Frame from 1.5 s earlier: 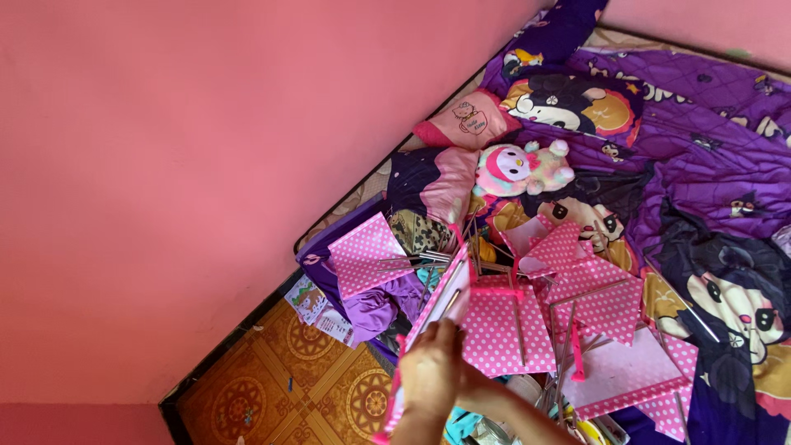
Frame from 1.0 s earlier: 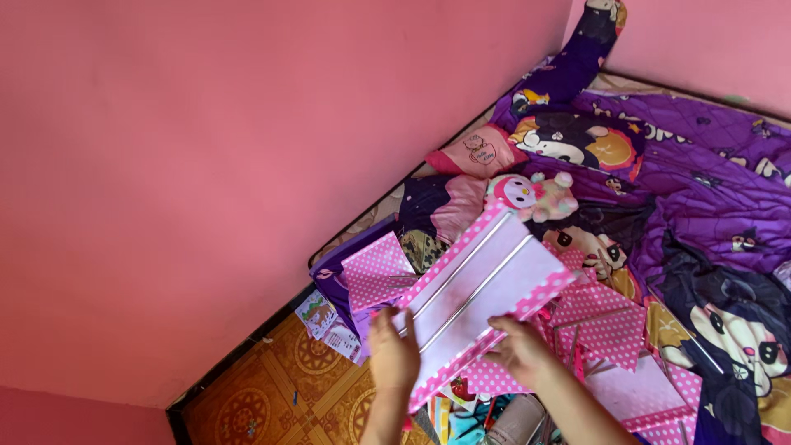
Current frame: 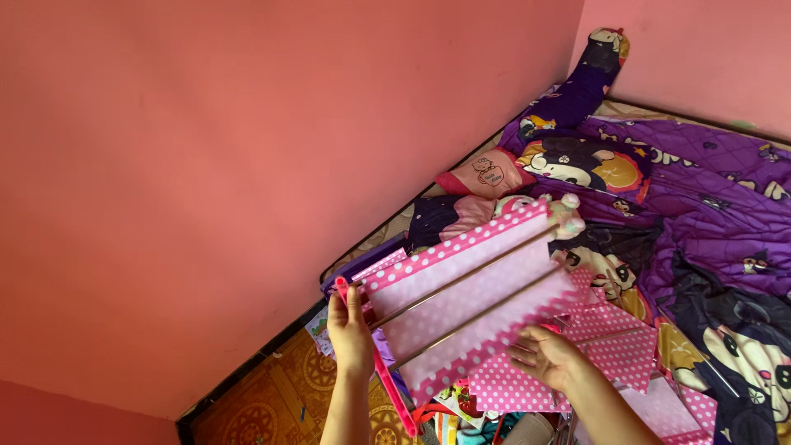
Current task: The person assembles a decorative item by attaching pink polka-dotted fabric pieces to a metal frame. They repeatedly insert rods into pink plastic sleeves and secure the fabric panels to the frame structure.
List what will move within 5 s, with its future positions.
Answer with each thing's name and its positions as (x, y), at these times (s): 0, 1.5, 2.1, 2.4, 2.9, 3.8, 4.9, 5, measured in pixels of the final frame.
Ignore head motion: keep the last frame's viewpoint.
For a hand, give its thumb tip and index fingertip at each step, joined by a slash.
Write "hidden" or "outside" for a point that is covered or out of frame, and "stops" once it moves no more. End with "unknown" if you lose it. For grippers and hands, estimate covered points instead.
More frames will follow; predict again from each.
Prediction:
pink plastic side bar: (377, 358) (381, 315) (375, 349) (368, 342) (345, 323) (324, 345) (414, 365) (423, 318)
pink polka-dot fabric panel: (470, 297) (503, 328) (488, 346) (480, 354) (546, 360) (512, 365) (559, 326) (547, 337)
metal rod: hidden (446, 371) (443, 371) (420, 377) (422, 392) (402, 382) (478, 399) (477, 394)
metal rod: (477, 316) (452, 350) (456, 357) (447, 364) (437, 366) (403, 363) (482, 364) (481, 365)
metal rod: (465, 276) (459, 323) (470, 339) (468, 344) (454, 339) (430, 344) (497, 323) (498, 330)
metal rod: hidden (490, 296) (497, 316) (495, 321) (458, 308) (451, 320) (525, 293) (529, 298)
left hand: (351, 289)/(358, 287) (405, 291)/(412, 287) (441, 305)/(427, 296) (443, 297)/(428, 293) (374, 286)/(370, 302) (381, 292)/(372, 299) (447, 285)/(437, 300) (451, 289)/(437, 304)
right hand: (523, 330)/(524, 336) (470, 302)/(474, 282) (460, 315)/(462, 310) (462, 322)/(464, 316) (470, 317)/(473, 311) (480, 335)/(482, 334) (504, 329)/(513, 294) (510, 334)/(525, 301)

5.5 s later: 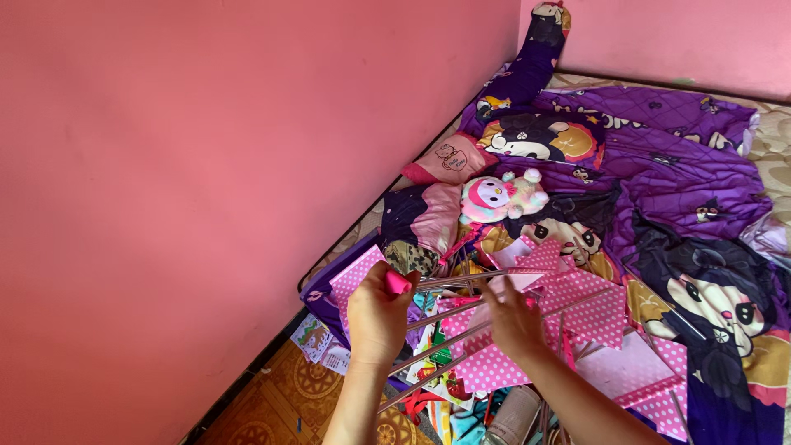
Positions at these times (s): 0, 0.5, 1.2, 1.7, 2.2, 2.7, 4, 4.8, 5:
pink plastic side bar: (393, 303) (399, 302) (380, 292) (366, 365) (353, 358) (380, 314) (401, 260) (365, 250) (366, 255)
pink polka-dot fabric panel: (513, 315) (510, 320) (498, 329) (492, 336) (485, 353) (467, 362) stops
metal rod: (455, 363) (457, 357) (443, 341) (452, 355) (459, 345) (493, 271) (537, 280) (494, 315) (493, 317)
metal rod: (455, 340) (461, 336) (447, 316) (446, 326) (432, 314) (449, 253) (521, 314) (464, 338) (476, 326)
metal rod: (467, 307) (471, 307) (455, 281) (451, 284) (415, 269) (416, 226) (474, 321) (434, 358) (455, 355)
metal rod: (482, 277) (481, 279) (460, 248) (458, 242) (400, 227) (377, 213) hidden (388, 354) (407, 360)
left hand: (417, 276)/(397, 287) (427, 279)/(404, 287) (401, 263)/(385, 279) (380, 260)/(372, 280) (325, 256)/(325, 274) (368, 270)/(366, 271) (382, 259)/(392, 295) (393, 237)/(385, 240) (396, 236)/(387, 243)
right hand: (502, 318)/(485, 278) (508, 311)/(505, 276) (516, 309)/(520, 326) (509, 305)/(501, 314) (514, 281)/(495, 298) (512, 248)/(496, 269) (435, 256)/(441, 251) (426, 242)/(443, 274) (418, 240)/(429, 251)

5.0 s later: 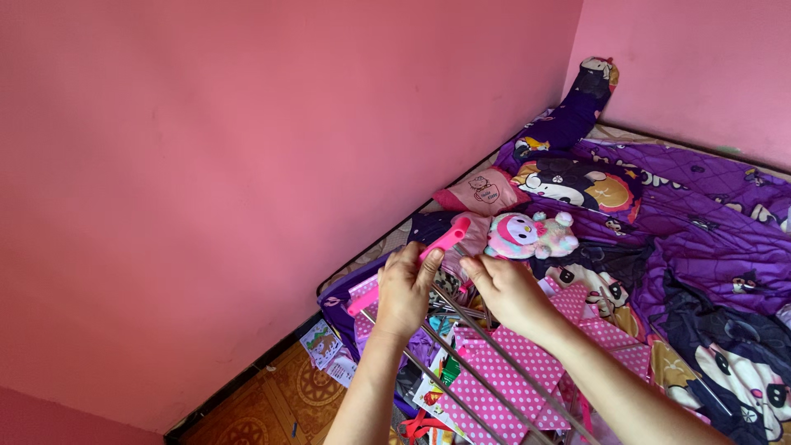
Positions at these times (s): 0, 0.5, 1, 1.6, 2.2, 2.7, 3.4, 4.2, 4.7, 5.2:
pink plastic side bar: (408, 267) (411, 264) (404, 271) (407, 270) (339, 266) (370, 324) (400, 330) (415, 274) (414, 281) (416, 282)
metal rod: (531, 349) (550, 353) (542, 347) (533, 355) (526, 327) (487, 312) (480, 308) hidden hidden hidden
metal rod: (507, 356) (512, 355) (500, 371) (493, 374) (452, 308) (459, 389) (504, 398) (513, 356) (522, 355) (523, 348)
metal rod: (482, 381) (485, 364) (462, 388) (455, 393) (449, 354) (437, 423) (480, 427) (495, 387) (491, 397) (495, 388)
metal rod: (433, 377) (439, 353) (406, 385) (402, 375) (411, 375) (384, 433) (429, 439) (463, 410) (448, 416) (453, 416)
left hand: (441, 254)/(429, 260) (442, 260)/(430, 260) (452, 255)/(431, 261) (451, 257)/(433, 262) (366, 220)/(365, 249) (415, 292)/(398, 311) (436, 297)/(423, 306) (423, 263)/(419, 289) (423, 271)/(420, 289) (428, 263)/(423, 288)
right hand: (465, 262)/(470, 274) (475, 267)/(492, 298) (477, 271)/(484, 282) (485, 262)/(498, 301) (477, 290)/(494, 304) (506, 330)/(500, 327) (454, 343)/(441, 361) (454, 302)/(462, 319) (466, 303)/(491, 335) (461, 306)/(470, 322)

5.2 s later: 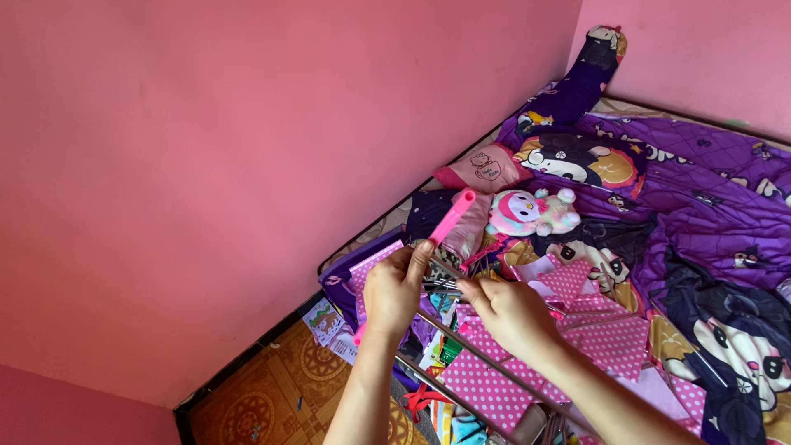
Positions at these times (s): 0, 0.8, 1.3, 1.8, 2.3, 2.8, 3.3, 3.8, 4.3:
pink plastic side bar: (417, 263) (414, 268) (374, 282) (394, 305) (444, 274) (452, 250) (404, 211) (439, 259) (439, 289)
metal rod: (525, 328) (556, 332) (519, 307) hidden hidden hidden hidden hidden hidden
metal rod: (497, 367) (504, 374) (469, 357) (480, 378) (513, 366) (519, 347) (501, 317) (492, 328) (515, 323)
metal rod: (455, 396) (457, 404) (432, 392) (448, 416) (483, 403) (452, 392) hidden hidden hidden
left hand: (429, 244)/(424, 269) (427, 243)/(420, 271) (389, 251)/(384, 284) (410, 277)/(406, 307) (438, 284)/(439, 309) (439, 266)/(436, 287) (393, 232)/(399, 265) (425, 276)/(438, 291) (426, 302)/(447, 312)
right hand: (463, 287)/(472, 303) (456, 279)/(464, 282) (501, 314)/(504, 304) (501, 348)/(496, 319) (475, 323)/(473, 361) (464, 303)/(477, 337) (478, 300)/(501, 330) (496, 310)/(487, 312) (549, 299)/(540, 300)

